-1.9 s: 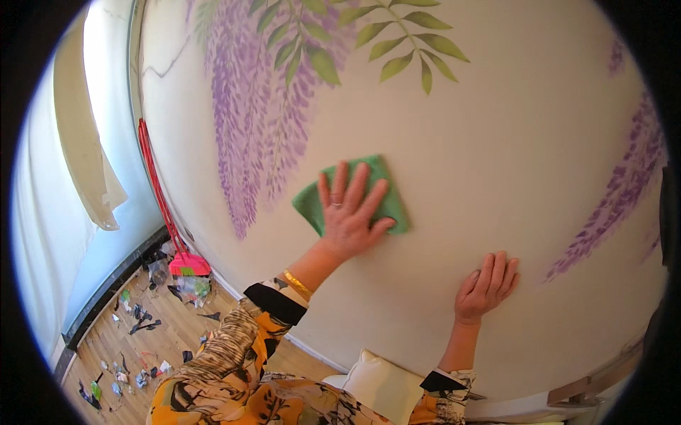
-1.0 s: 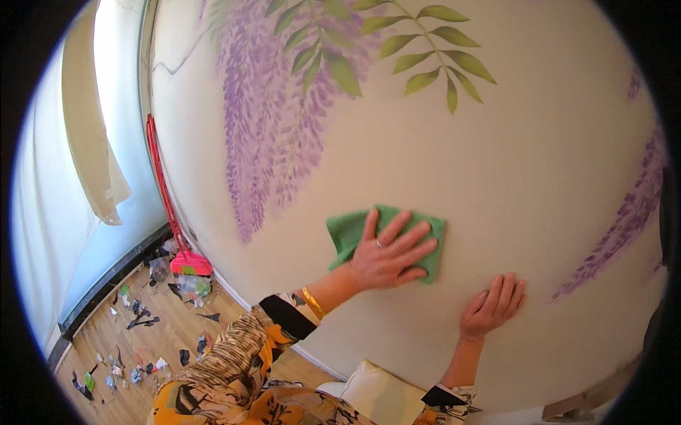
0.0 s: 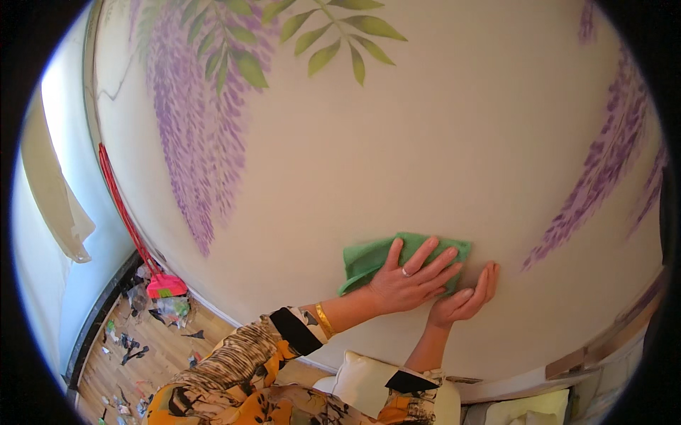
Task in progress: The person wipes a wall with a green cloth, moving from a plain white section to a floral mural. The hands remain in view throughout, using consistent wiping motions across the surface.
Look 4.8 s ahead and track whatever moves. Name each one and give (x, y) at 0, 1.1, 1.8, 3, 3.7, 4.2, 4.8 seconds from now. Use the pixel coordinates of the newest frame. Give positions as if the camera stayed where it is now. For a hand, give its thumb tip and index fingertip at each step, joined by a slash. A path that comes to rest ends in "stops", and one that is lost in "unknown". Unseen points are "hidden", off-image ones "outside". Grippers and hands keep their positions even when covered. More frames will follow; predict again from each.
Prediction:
green cloth: (404, 263) (359, 328) (342, 298) (247, 173) (247, 228) (306, 246) (248, 205)
left hand: (438, 287)/(454, 263) (375, 331)/(394, 333) (350, 305)/(364, 302) (276, 172)/(248, 141) (259, 229)/(237, 204) (342, 255)/(335, 230) (280, 207)/(260, 181)
right hand: (471, 289)/(486, 268) (469, 276)/(480, 264) (477, 280)/(488, 266) (427, 269)/(424, 251) (421, 263)/(419, 244) stops

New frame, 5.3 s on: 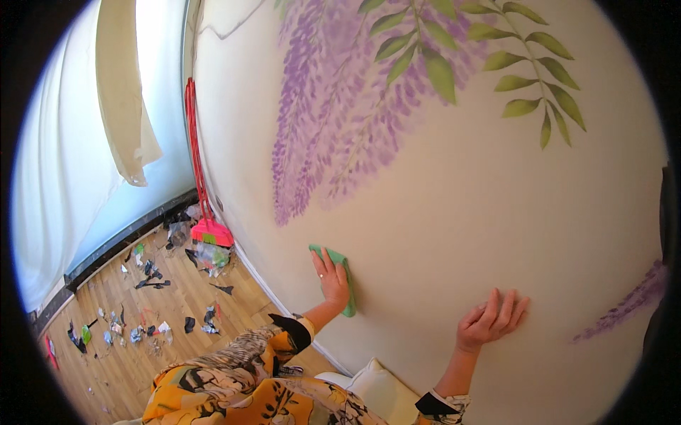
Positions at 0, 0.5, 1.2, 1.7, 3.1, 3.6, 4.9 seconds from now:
green cloth: (336, 277) (391, 267) (466, 270) (389, 301) (337, 234) (334, 302) (353, 178)
left hand: (340, 265)/(325, 248) (419, 296)/(426, 270) (490, 304)/(507, 275) (402, 321)/(421, 321) (352, 238)/(339, 211) (326, 279)/(311, 273) (383, 183)/(363, 146)
right hand: (487, 308)/(498, 290) (490, 305)/(497, 289) (486, 326)/(506, 315) (490, 318)/(499, 306) (499, 317)/(501, 305) (498, 316)/(500, 305) (471, 304)/(469, 292)

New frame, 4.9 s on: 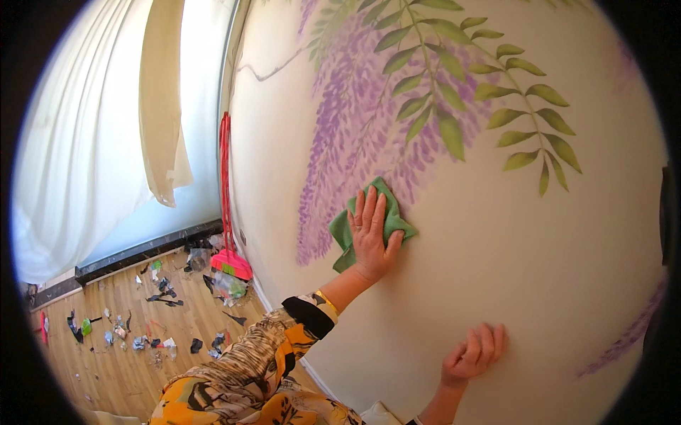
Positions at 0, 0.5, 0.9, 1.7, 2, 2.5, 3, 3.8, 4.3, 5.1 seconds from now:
green cloth: (371, 224) (325, 229) (367, 231) (312, 243) (322, 284) (372, 239) (326, 190) (342, 273) (360, 204) (297, 234)
left hand: (398, 230)/(382, 196) (339, 226)/(323, 205) (405, 254)/(392, 215) (328, 245)/(313, 224) (327, 268)/(311, 259) (407, 256)/(401, 221) (346, 185)/(331, 161) (360, 271)/(341, 250) (398, 217)/(387, 182) (305, 226)/(294, 212)
right hand: (474, 342)/(472, 331) (454, 305)/(450, 290) (430, 287)/(425, 268) (421, 253)/(419, 235) (417, 250)/(415, 229) (411, 260)/(412, 245) (420, 257)/(420, 244) (420, 258)/(419, 244) (419, 264)/(422, 251) (397, 231)/(397, 219)

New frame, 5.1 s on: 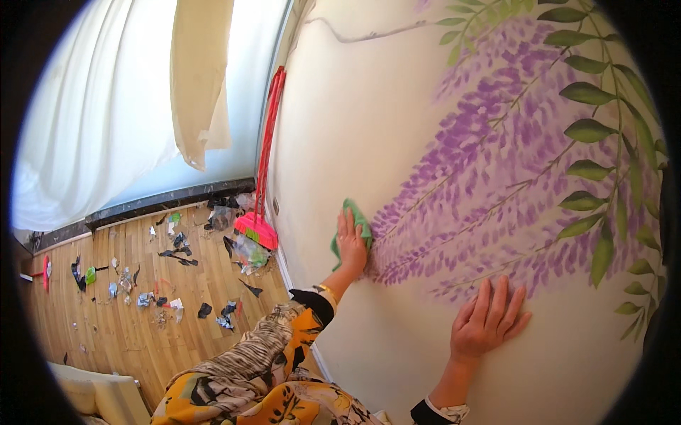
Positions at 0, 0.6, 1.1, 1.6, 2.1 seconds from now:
green cloth: (352, 235) (425, 257) (389, 192) (351, 271) hidden
left hand: (363, 228)/(354, 209) (458, 279)/(460, 243) (418, 194)/(404, 163) (355, 262)/(349, 247) unknown
right hand: (486, 297)/(489, 283) (486, 303)/(489, 288) (475, 283)/(479, 269) (475, 275)/(480, 261) (470, 279)/(472, 267)

